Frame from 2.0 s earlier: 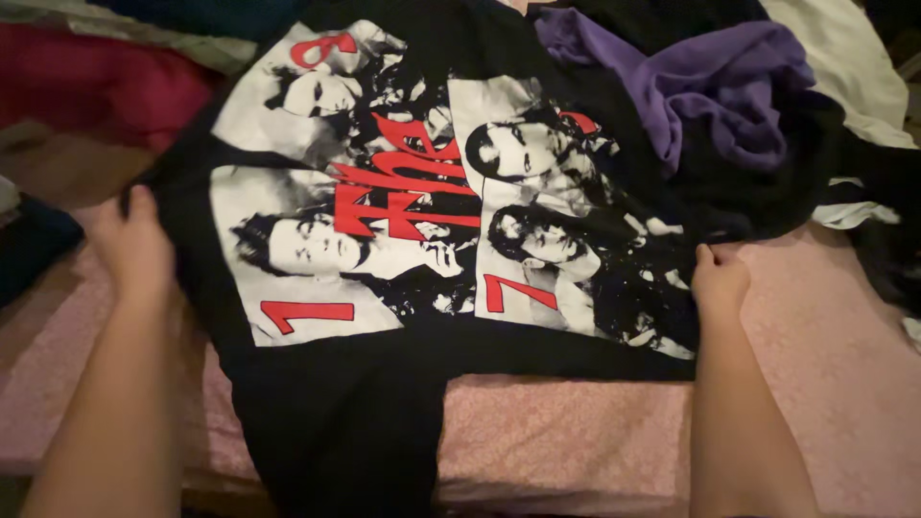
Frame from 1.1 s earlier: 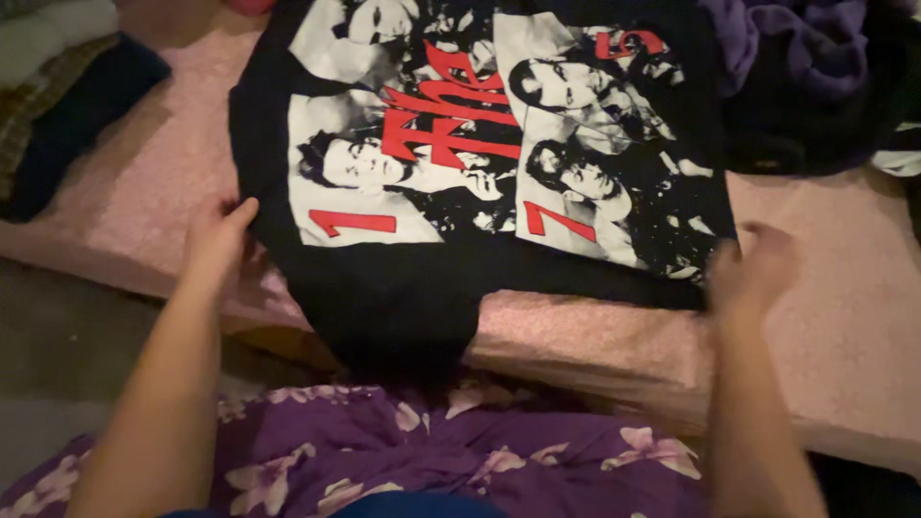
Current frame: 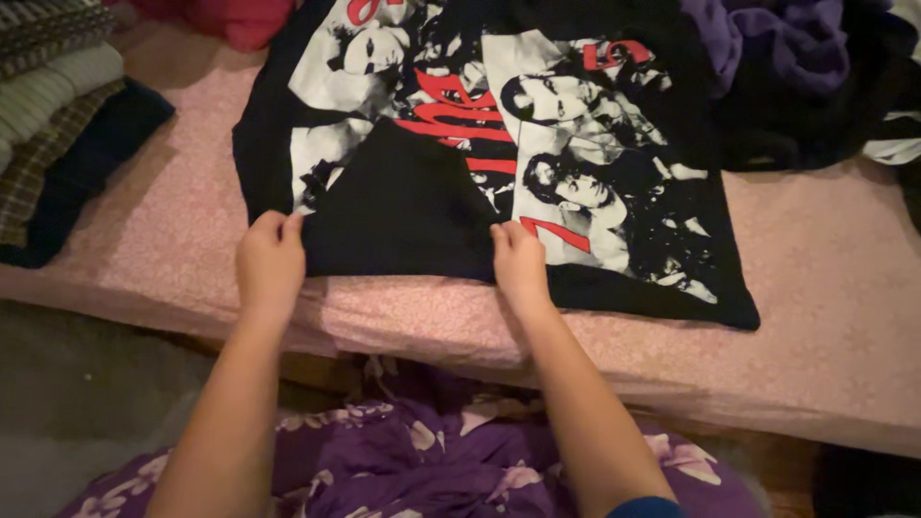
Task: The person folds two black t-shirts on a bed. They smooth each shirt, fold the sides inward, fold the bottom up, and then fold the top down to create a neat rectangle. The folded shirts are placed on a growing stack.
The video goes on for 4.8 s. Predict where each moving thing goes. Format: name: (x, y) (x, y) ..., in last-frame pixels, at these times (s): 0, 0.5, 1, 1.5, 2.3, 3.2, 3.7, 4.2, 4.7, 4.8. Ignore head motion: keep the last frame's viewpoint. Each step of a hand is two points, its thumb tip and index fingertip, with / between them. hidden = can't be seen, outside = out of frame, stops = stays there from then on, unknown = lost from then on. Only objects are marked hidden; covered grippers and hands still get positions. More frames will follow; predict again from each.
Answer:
black band t-shirt with red lettering: (486, 151) (487, 156) (483, 164) (483, 169) (500, 160) (482, 165) (485, 167) (485, 150) (482, 157) (478, 157)
left hand: (301, 216)/(294, 229) (289, 235)/(283, 254) (361, 176)/(341, 185) (339, 193)/(325, 209) (274, 137)/(267, 138) (398, 153)/(390, 142) (366, 184)/(341, 176) (326, 206)/(347, 196) (382, 205)/(377, 185) (395, 212)/(385, 188)
right hand: (494, 227)/(496, 234) (486, 234)/(494, 240) (487, 185)/(495, 188) (515, 208)/(507, 238) (511, 216)/(506, 252) (502, 200)/(504, 205) (474, 222)/(498, 237) (506, 252)/(481, 240) (494, 260)/(505, 238) (488, 288)/(510, 254)

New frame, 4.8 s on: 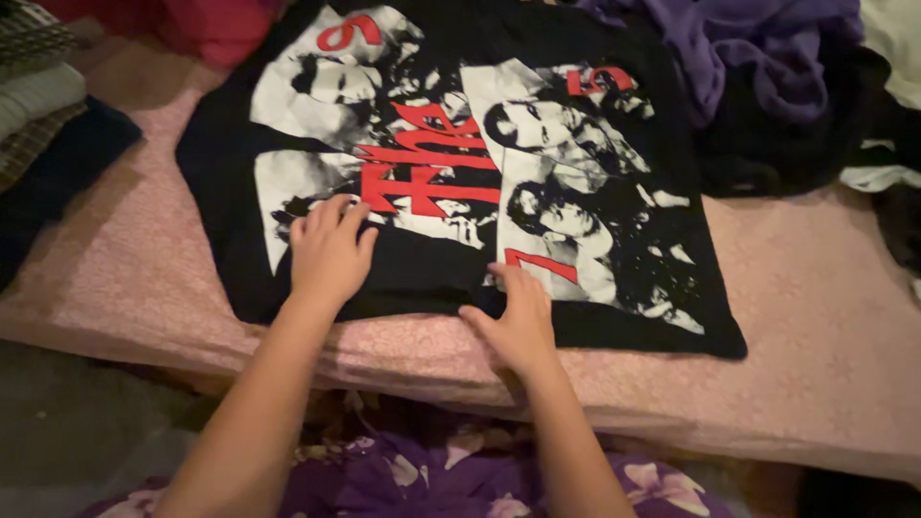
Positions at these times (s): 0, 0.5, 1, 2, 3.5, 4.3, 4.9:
black band t-shirt with red lettering: (460, 170) (468, 177) (457, 170) (460, 174) (463, 182) (473, 184) (475, 210)
left hand: (372, 227)/(362, 202) (451, 274)/(424, 222) (318, 229)/(288, 233) (323, 205)/(306, 217) (403, 283)/(395, 241) (237, 257)/(208, 262) (269, 360)/(286, 307)
right hand: (469, 307)/(493, 272) (486, 246)/(496, 205) (453, 300)/(473, 263) (450, 298)/(462, 269) (464, 300)/(492, 258) (769, 315)/(767, 329) (722, 383)/(733, 355)

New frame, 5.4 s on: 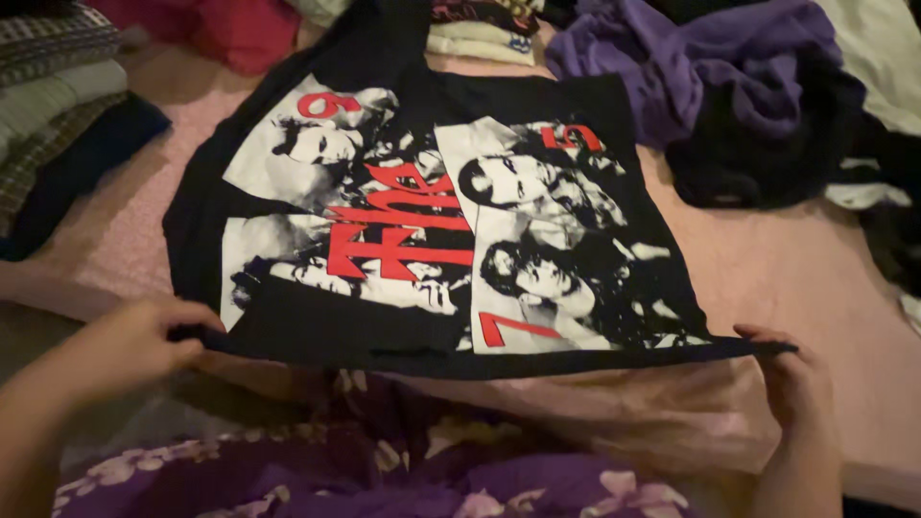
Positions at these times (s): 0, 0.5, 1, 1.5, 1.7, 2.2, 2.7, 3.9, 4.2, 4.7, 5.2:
black band t-shirt with red lettering: (432, 223) (414, 187) (424, 223) (414, 199) (419, 200) (396, 208) (391, 200) (397, 222) (410, 219) stops
left hand: (198, 352)/(213, 335) (200, 155)/(175, 147) (218, 183)/(202, 157) (234, 221)/(203, 211) (224, 227)/(163, 212) (179, 236)/(97, 200) (329, 237)/(308, 205) (232, 222)/(210, 189) (283, 244)/(270, 235) (262, 245)/(249, 252) (394, 253)/(382, 218)
right hand: (773, 354)/(758, 342) (660, 215)/(650, 224) (673, 226)/(680, 226) (645, 200)/(666, 207) (636, 215)/(677, 220) (638, 239)/(666, 247) (420, 273)/(429, 230) (608, 249)/(633, 226) (600, 239)/(612, 213) (623, 228)/(643, 238) (422, 269)/(434, 227)

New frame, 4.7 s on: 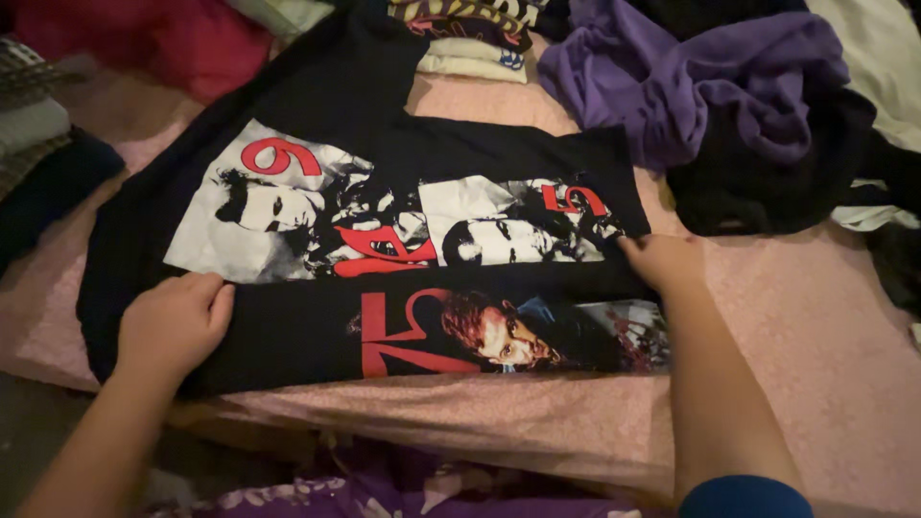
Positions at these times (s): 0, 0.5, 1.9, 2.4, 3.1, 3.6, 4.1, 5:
black band t-shirt with red lettering: (391, 252) (391, 248) (385, 249) (402, 259) (392, 240) (395, 249) (392, 240) (385, 230)
left hand: (229, 285)/(215, 293) (379, 285)/(365, 246) (249, 96)/(233, 90) (225, 91)/(288, 109) (196, 46)/(231, 92) (268, 119)/(275, 84) (279, 98)/(270, 67) (259, 165)/(251, 117)
right hand: (625, 241)/(646, 250) (410, 303)/(423, 256) (505, 190)/(510, 170) (397, 154)/(388, 146) (396, 151)/(377, 143) (408, 115)/(401, 104) (393, 131)/(389, 104) (390, 149)/(388, 140)

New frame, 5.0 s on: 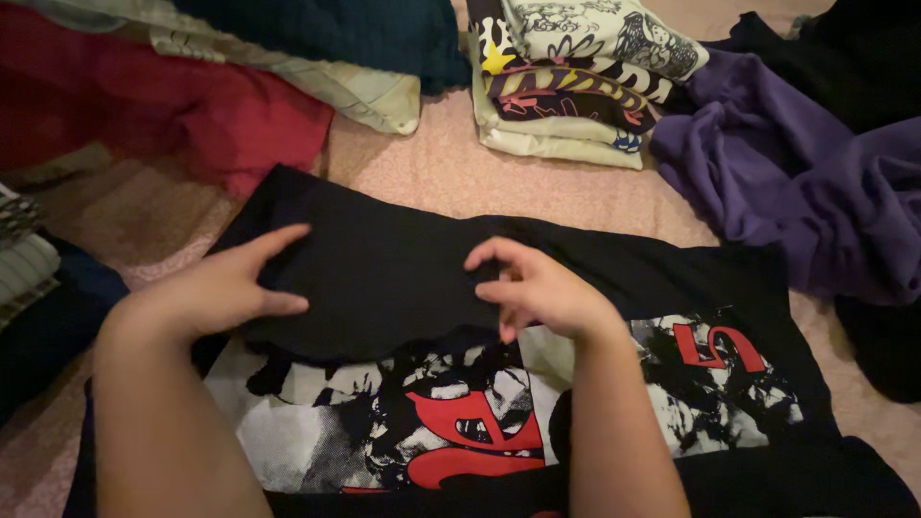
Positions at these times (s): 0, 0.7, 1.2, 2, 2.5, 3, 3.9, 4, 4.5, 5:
black band t-shirt with red lettering: (468, 403) (479, 407) (480, 403) (478, 393) (487, 384) (473, 382) outside outside outside outside
left hand: (306, 303)/(300, 227) (374, 231)/(346, 189) (353, 216)/(344, 199) (336, 210)/(329, 193) (319, 204)/(312, 200) (324, 200)/(315, 162) outside outside outside (268, 417)/(199, 363)
right hand: (483, 290)/(476, 267) (607, 256)/(619, 234) (756, 265)/(758, 278) (756, 250)/(737, 265) (768, 235)/(765, 247) (765, 234)/(778, 218) (893, 443)/(887, 431) (866, 462)/(863, 450) (884, 506)/(856, 473) (562, 433)/(586, 378)

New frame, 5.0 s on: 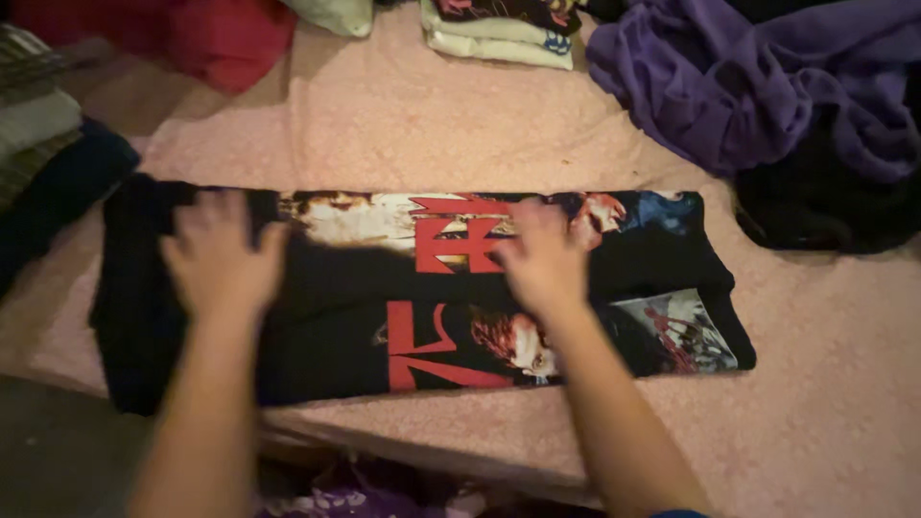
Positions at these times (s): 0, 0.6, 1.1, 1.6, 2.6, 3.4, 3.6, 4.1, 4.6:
black band t-shirt with red lettering: (420, 292) (417, 290) (417, 290) (417, 290) (417, 290) (413, 286) (414, 280) (392, 312) (324, 329)
left hand: (282, 228)/(226, 187) (401, 244)/(387, 201) (231, 203)/(184, 167) (364, 247)/(339, 203) (258, 256)/(212, 220) (252, 251)/(207, 221) (254, 242)/(208, 206) (437, 319)/(426, 277) (424, 296)/(419, 255)
right hand: (504, 251)/(523, 212) (481, 229)/(500, 192) (641, 219)/(665, 202) (439, 243)/(455, 218) (517, 183)/(527, 194) (742, 202)/(723, 233) (729, 222)/(728, 238) (689, 276)/(706, 257) (469, 298)/(476, 285)

